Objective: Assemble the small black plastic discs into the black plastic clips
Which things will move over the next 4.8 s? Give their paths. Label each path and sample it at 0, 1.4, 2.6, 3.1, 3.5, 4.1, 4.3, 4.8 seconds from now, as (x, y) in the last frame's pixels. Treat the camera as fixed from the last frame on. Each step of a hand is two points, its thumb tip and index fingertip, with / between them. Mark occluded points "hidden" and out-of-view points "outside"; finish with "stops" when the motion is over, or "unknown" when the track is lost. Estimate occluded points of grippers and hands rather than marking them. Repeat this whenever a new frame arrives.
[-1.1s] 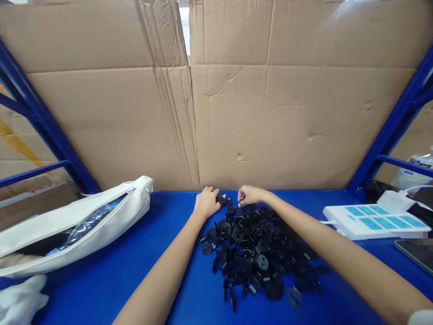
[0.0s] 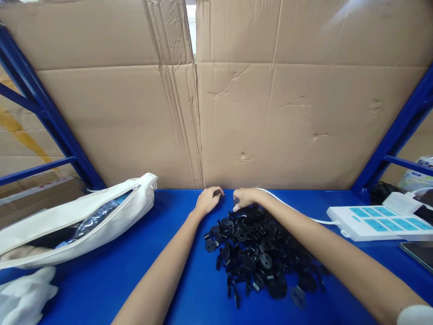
pile of black plastic clips: (261, 251) (260, 216) (267, 211) stops
black plastic clip: hidden hidden (295, 224) (289, 234) (283, 247) (288, 258) (291, 256) (293, 256)
black plastic clip: hidden hidden (275, 300) (279, 265) hidden hidden hidden (267, 236)
left hand: (224, 194)/(223, 191) (262, 248)/(263, 250) (290, 318)/(287, 286) (283, 274)/(282, 256) (286, 263)/(286, 245) (289, 275)/(285, 254) (291, 274)/(287, 251) (266, 240)/(273, 229)
right hand: (231, 204)/(230, 200) (273, 224)/(270, 225) (283, 221)/(280, 218) (282, 232)/(274, 227) (279, 241)/(269, 247) (278, 271)/(273, 267) (286, 273)/(276, 266) (277, 247)/(267, 235)

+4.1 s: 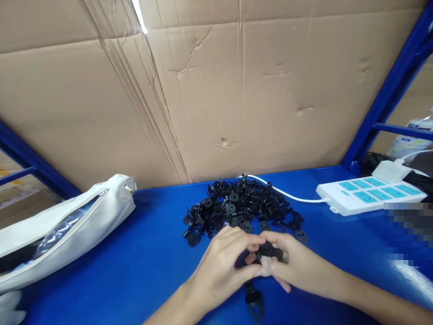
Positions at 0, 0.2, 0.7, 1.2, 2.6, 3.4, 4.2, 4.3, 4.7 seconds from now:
black plastic clip: (269, 251) (273, 248) (276, 246) (289, 267) hidden hidden hidden (287, 254) (279, 254)
black plastic clip: hidden hidden (247, 230) (269, 253) (256, 266) (255, 265) (257, 247) hidden hidden
left hand: (270, 271)/(266, 247) (271, 269)/(267, 244) (246, 234)/(254, 221) (272, 269)/(275, 241) (279, 292)/(262, 258) (279, 300)/(259, 259) (261, 255)/(254, 232) (241, 227)/(234, 201) (283, 277)/(274, 240)
right hand: (261, 265)/(255, 262) (269, 266)/(258, 261) (258, 240)/(250, 227) (272, 252)/(253, 232) (264, 286)/(253, 272) (258, 271)/(252, 278) (266, 253)/(255, 248) (270, 236)/(256, 226) (273, 233)/(256, 221)

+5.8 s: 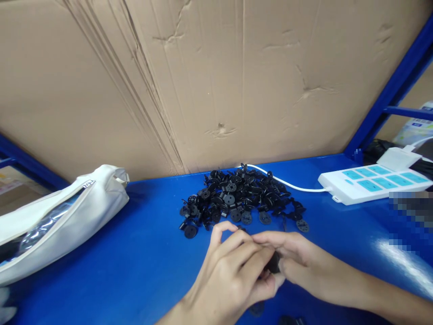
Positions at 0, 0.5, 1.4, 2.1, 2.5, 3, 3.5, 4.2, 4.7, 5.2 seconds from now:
black plastic clip: (273, 263) (276, 269) (264, 254) hidden hidden hidden hidden hidden hidden hidden
black plastic clip: hidden hidden hidden hidden hidden hidden hidden hidden (264, 248) (264, 237)
left hand: (280, 266)/(277, 260) (288, 286)/(277, 267) (262, 255)/(270, 239) (213, 203)/(219, 179) (234, 219)/(245, 202) (262, 260)/(271, 237) (260, 261)/(273, 238) (228, 217)/(235, 190) (235, 218)/(242, 199) (263, 255)/(267, 220)
right hand: (270, 267)/(242, 253) (268, 269)/(239, 240) (262, 250)/(249, 260) (255, 260)/(245, 242) (263, 266)/(252, 260) (261, 258)/(259, 251) (261, 255)/(256, 264) (255, 244)/(245, 226) (265, 259)/(249, 237) (265, 248)/(254, 228)

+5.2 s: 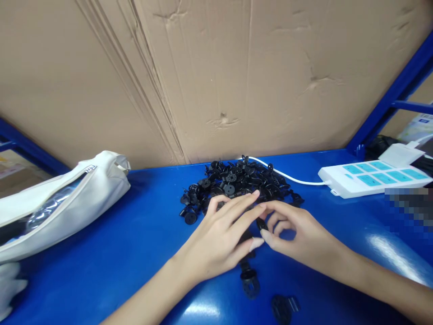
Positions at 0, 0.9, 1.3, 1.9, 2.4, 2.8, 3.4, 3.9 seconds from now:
black plastic clip: (261, 224) (264, 240) (267, 237) hidden hidden hidden hidden hidden
black plastic clip: hidden hidden hidden (248, 238) (254, 238) (258, 233) (258, 231) (264, 236)
left hand: (260, 239)/(265, 207) (266, 250)/(283, 214) (270, 251)/(274, 214) (228, 204)/(235, 182) (233, 204)/(240, 185) (262, 246)/(263, 219) (257, 239)/(268, 224) (262, 242)/(270, 230)
right hand: (262, 233)/(253, 215) (264, 238)/(248, 225) (267, 250)/(250, 226) (260, 238)/(250, 210) (258, 241)/(245, 243) (259, 235)/(261, 230) (260, 234)/(254, 228) (265, 243)/(248, 237)

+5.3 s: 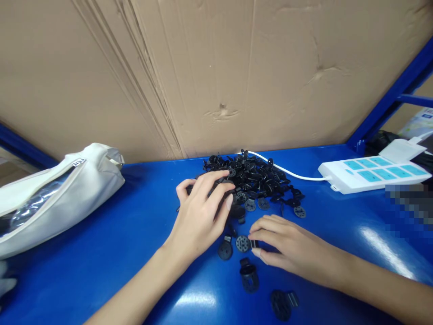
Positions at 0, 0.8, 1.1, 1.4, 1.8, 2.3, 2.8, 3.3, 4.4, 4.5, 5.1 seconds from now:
black plastic clip with two-hole disc: (225, 248) (225, 248) (225, 248) (225, 248) (225, 248) (225, 248) (225, 248) (225, 248) (267, 244) stops
black plastic clip with perforated disc: (246, 244) (258, 232) (267, 236) (265, 236) (265, 228) (265, 219) (264, 210) hidden hidden hidden hidden
left hand: (227, 195)/(234, 189) (260, 239)/(277, 216) (266, 243)/(278, 222) (265, 242)/(278, 220) (260, 241)/(278, 220) (261, 244)/(277, 229) (245, 221)/(263, 201) (218, 268)/(233, 250) (275, 268)/(270, 237) (275, 267)/(270, 237) (270, 264)/(273, 237)
right hand: (255, 249)/(246, 247) (260, 231)/(249, 232) (268, 243)/(263, 235) (263, 239)/(262, 233) (260, 228)/(244, 230) (262, 229)/(240, 223) (266, 210)/(252, 197) (270, 210)/(258, 203) (275, 248)/(253, 244) (274, 248)/(251, 242) (270, 251)/(252, 237)

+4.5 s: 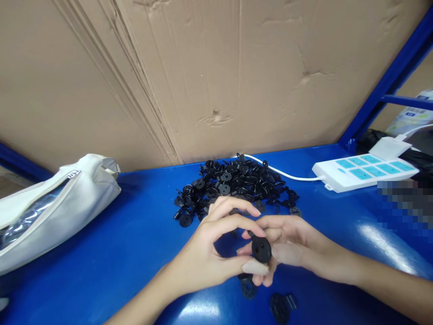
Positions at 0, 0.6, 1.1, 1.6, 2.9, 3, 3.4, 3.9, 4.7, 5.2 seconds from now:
black plastic clip with round disc: (282, 305) (282, 305) (282, 305) (282, 305) (282, 305) (282, 305) (282, 305) (276, 290) (260, 245) (264, 239)
black plastic clip with ring: (248, 286) (248, 286) (248, 286) (248, 286) (248, 286) (248, 286) (246, 278) (246, 259) hidden hidden
black plastic clip with two-hole disc: (261, 248) (262, 249) (265, 243) (266, 244) (263, 240) (253, 216) hidden hidden hidden hidden
left hand: (270, 271)/(265, 240) (266, 268)/(268, 241) (269, 258)/(277, 235) (268, 262)/(275, 239) (263, 251)/(270, 224) (250, 236)/(253, 204) (242, 290)/(253, 270) (241, 228)/(250, 223) (270, 261)/(270, 241) (267, 257)/(264, 246)
right hand: (268, 252)/(246, 247) (264, 255)/(248, 242) (270, 254)/(255, 243) (271, 255)/(259, 248) (259, 249)/(240, 232) (259, 232)/(245, 203) (270, 235)/(265, 241) (285, 316)/(272, 293) (261, 249)/(257, 245) (266, 240)/(257, 235)

